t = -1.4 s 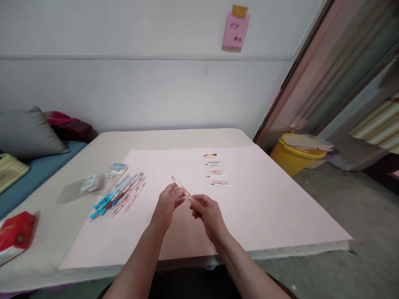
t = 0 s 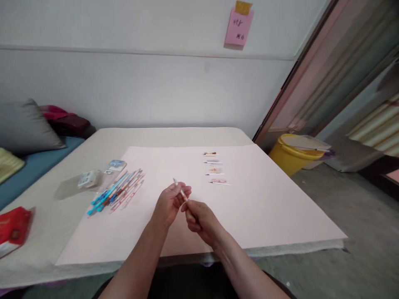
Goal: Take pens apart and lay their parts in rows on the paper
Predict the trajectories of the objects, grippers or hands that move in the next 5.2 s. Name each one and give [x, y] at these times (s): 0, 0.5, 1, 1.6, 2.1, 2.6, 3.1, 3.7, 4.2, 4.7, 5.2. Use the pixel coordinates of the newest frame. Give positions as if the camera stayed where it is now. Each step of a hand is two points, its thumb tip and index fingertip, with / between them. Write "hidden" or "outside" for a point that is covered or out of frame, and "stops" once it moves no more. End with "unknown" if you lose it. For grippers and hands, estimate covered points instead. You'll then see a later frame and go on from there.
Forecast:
white pen with orange-pink patterned barrel: [183, 194] [183, 197] [185, 196] [184, 193] [185, 191] [184, 190] [183, 189] [183, 191] [179, 189] [164, 182] [176, 185]
left hand: [180, 184]/[183, 184] [181, 185]/[182, 187] [181, 186]/[185, 185] [181, 186]/[183, 185] [180, 185]/[180, 184] [180, 185]/[180, 183] [179, 184]/[178, 185] [180, 184]/[179, 185] [178, 184]/[178, 185] [167, 179]/[167, 181] [179, 184]/[181, 185]
right hand: [190, 199]/[185, 210] [189, 200]/[184, 211] [194, 197]/[191, 204] [194, 198]/[196, 200] [202, 191]/[199, 195] [198, 195]/[201, 195] [199, 195]/[203, 191] [198, 194]/[196, 196] [196, 197]/[198, 194] [209, 191]/[213, 193] [208, 190]/[210, 192]

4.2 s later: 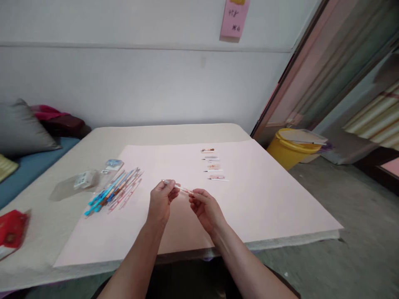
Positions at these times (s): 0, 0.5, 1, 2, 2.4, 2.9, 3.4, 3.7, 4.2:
white pen with orange-pink patterned barrel: [176, 187] [161, 180] [173, 183] [178, 186] [178, 187] [170, 191] [168, 189] [172, 192] [173, 190]
thin white pen refill with dark tip: hidden [191, 189] [193, 185] [194, 187] [200, 184] [203, 190] [200, 193] [195, 190] [197, 189]
left hand: [175, 181]/[175, 183] [164, 177]/[164, 179] [176, 182]/[178, 183] [181, 184]/[183, 185] [182, 185]/[183, 185] [177, 193]/[174, 199] [176, 191]/[172, 198] [177, 191]/[176, 194] [177, 191]/[175, 198]
right hand: [193, 194]/[195, 191] [207, 187]/[211, 190] [206, 186]/[208, 189] [194, 191]/[193, 184] [196, 193]/[197, 185] [209, 186]/[209, 187] [212, 185]/[209, 189] [205, 185]/[203, 187] [206, 186]/[203, 187]

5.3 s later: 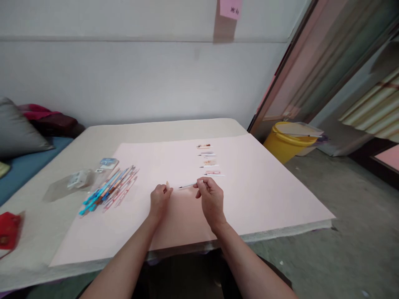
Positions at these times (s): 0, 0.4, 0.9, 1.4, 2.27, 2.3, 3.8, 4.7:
white pen with orange-pink patterned barrel: [167, 186] [171, 183] [171, 182] [176, 186] [186, 187] [186, 188] [212, 177] [212, 179]
thin white pen refill with dark tip: [190, 185] [191, 185] [186, 180] [184, 180] [189, 191] [189, 192] [212, 186] [213, 184]
left hand: [170, 188]/[167, 195] [171, 189]/[169, 191] [179, 182]/[179, 186] [185, 188]/[185, 190] [187, 190]/[186, 187] [187, 191]/[186, 188] [188, 189]/[189, 190] [189, 190]/[190, 190]
right hand: [200, 180]/[198, 183] [203, 183]/[202, 183] [192, 191]/[189, 184] [188, 189]/[184, 191] [199, 192]/[195, 193] [198, 193]/[195, 194] [221, 182]/[218, 182] [231, 184]/[227, 185]

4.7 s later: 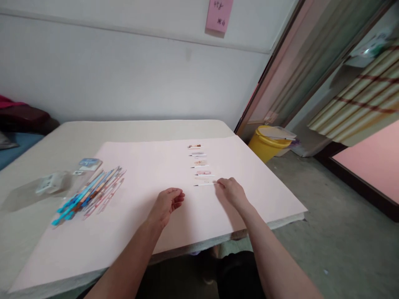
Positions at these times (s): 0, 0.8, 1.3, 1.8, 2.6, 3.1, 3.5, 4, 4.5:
right hand: [222, 184]/[218, 185] [213, 177]/[212, 179] [210, 177]/[208, 178] [208, 176]/[207, 177] [212, 177]/[209, 178] [209, 175]/[206, 176] [204, 175]/[203, 178] [205, 176]/[203, 179] [216, 173]/[212, 174]

